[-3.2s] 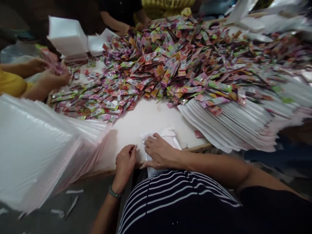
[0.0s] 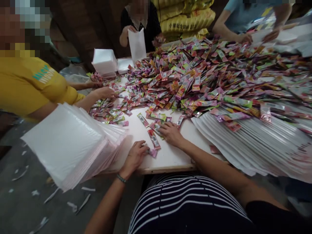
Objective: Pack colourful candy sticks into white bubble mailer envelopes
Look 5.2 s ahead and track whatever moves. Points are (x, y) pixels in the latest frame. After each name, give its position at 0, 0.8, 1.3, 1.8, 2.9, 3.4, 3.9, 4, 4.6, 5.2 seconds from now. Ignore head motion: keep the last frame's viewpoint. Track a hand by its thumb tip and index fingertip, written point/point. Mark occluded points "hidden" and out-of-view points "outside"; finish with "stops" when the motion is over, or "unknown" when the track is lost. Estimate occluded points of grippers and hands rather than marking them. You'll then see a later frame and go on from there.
bunch of colourful candy sticks: (153, 142) (156, 148) (161, 150) (163, 150) (163, 153) (163, 153) (160, 148) (159, 148) (161, 151) (159, 152)
left hand: (145, 150)/(150, 148) (148, 158)/(150, 159) (159, 156)/(159, 139) (163, 155)/(164, 146) (159, 161)/(162, 147) (159, 159)/(161, 146) (154, 145)/(156, 132) (156, 144)/(158, 131) (160, 162)/(157, 141) (158, 161)/(156, 138)
right hand: (161, 133)/(158, 132) (165, 134)/(164, 135) (172, 131)/(170, 130) (169, 128)/(168, 127) (174, 120)/(170, 117) (159, 127)/(156, 127) (166, 130)/(162, 127) (167, 124)/(164, 122) (147, 123)/(146, 124) (159, 166)/(155, 143)

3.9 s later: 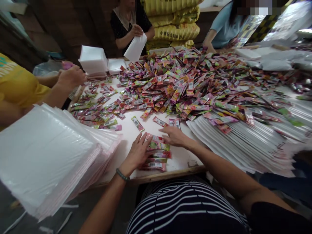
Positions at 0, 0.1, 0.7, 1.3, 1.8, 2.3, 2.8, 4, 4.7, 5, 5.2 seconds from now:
white bubble mailer: (45, 156) (45, 156) (45, 156) (45, 156) (45, 156) (47, 160) (142, 130) (134, 128) (152, 131) (150, 135) (148, 136)
bunch of colourful candy sticks: (157, 155) (155, 155) (158, 158) (156, 159) (149, 159) (150, 161) (178, 136) hidden (154, 120) hidden hidden
left hand: (150, 151)/(152, 137) (152, 150)/(154, 137) (158, 170)/(154, 147) (155, 169)/(152, 145) (151, 167)/(149, 141) (41, 194)/(60, 165) (147, 145)/(149, 139) (163, 139)/(164, 142) (141, 122)/(135, 125) (135, 127)/(133, 134) (133, 128)/(131, 134)
right hand: (162, 135)/(158, 132) (163, 129)/(159, 127) (142, 128)/(140, 129) (158, 174)/(151, 149) (151, 172)/(144, 151) (158, 163)/(149, 157) (175, 137)/(174, 134) (163, 142)/(160, 143) (163, 129)/(157, 133) (161, 132)/(152, 141) (161, 137)/(156, 142)

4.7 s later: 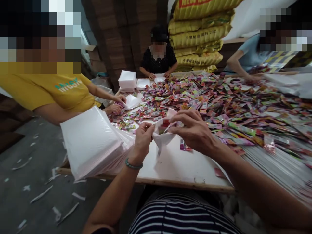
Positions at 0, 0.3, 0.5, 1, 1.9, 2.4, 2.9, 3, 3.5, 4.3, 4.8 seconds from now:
white bubble mailer: (163, 133) (161, 137) (160, 137) (153, 169) (162, 171) stops
bunch of colourful candy sticks: hidden hidden hidden hidden (182, 149) (182, 153) (173, 145) stops
left hand: (156, 124)/(152, 126) (151, 128)/(149, 132) (150, 127)/(147, 132) (178, 180)/(175, 179) (175, 144)/(175, 143) (175, 151)/(176, 151) (164, 143)/(168, 138) (162, 143)/(166, 142) (165, 145)/(166, 144) stops
right hand: (171, 130)/(167, 133) (169, 132)/(162, 138) (168, 134)/(164, 138) (174, 129)/(180, 125) (186, 129)/(185, 131) (180, 144)/(177, 143) (178, 123)/(175, 123) (179, 117)/(178, 118) (166, 134)/(167, 134) (170, 127)/(171, 128) (161, 120)/(159, 120)

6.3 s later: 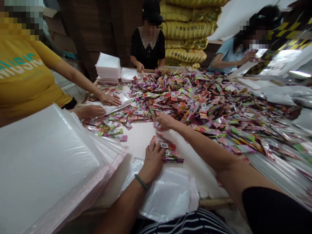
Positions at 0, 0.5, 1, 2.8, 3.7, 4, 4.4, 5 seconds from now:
white bubble mailer: (163, 191) (163, 191) (163, 191) (153, 173) (163, 150) (156, 150) (154, 149) (163, 156)
bunch of colourful candy sticks: (169, 151) (169, 152) (165, 151) (199, 152) (188, 164) (184, 168) (181, 167) (198, 159)
left hand: (162, 159)/(165, 152) (163, 160)/(164, 149) (164, 156)/(161, 142) (176, 195)/(174, 168) (194, 177)/(202, 150) (175, 160)/(174, 147) (150, 135)/(142, 130) (157, 148)/(140, 145)
right hand: (157, 126)/(153, 125) (159, 130)/(156, 129) (165, 158)/(160, 145) (198, 158)/(192, 148) (182, 161)/(177, 154) (184, 168)/(179, 161) (188, 173)/(181, 160) (201, 165)/(195, 157)

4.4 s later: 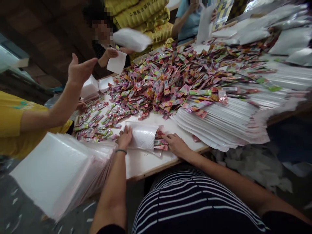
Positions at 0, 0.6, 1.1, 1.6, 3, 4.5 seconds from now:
white bubble mailer: (141, 136) (150, 139) (148, 138) (152, 127) (156, 138) (170, 156)
bunch of colourful candy sticks: (161, 141) (170, 130) (159, 128) (142, 125) hidden hidden
left hand: (129, 127)/(125, 126) (138, 135)/(126, 137) (142, 142)/(133, 128) (148, 146)/(144, 134) (153, 146)/(147, 136) (143, 139)/(149, 137)
right hand: (167, 143)/(160, 136) (172, 134)/(169, 129) (150, 123)/(147, 121) (146, 137)/(144, 119) (145, 136)/(144, 142) unknown

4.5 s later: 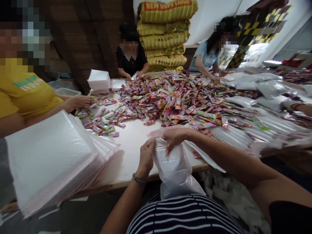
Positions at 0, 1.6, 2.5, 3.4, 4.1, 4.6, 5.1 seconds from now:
white bubble mailer: (172, 166) (167, 162) (172, 163) (168, 167) (167, 166) (167, 160) hidden
left hand: (156, 140)/(158, 141) (150, 144)/(148, 142) (156, 147)/(159, 143) (152, 161)/(154, 164) (150, 156)/(147, 155) (158, 145)/(153, 146) (152, 148)/(148, 147)

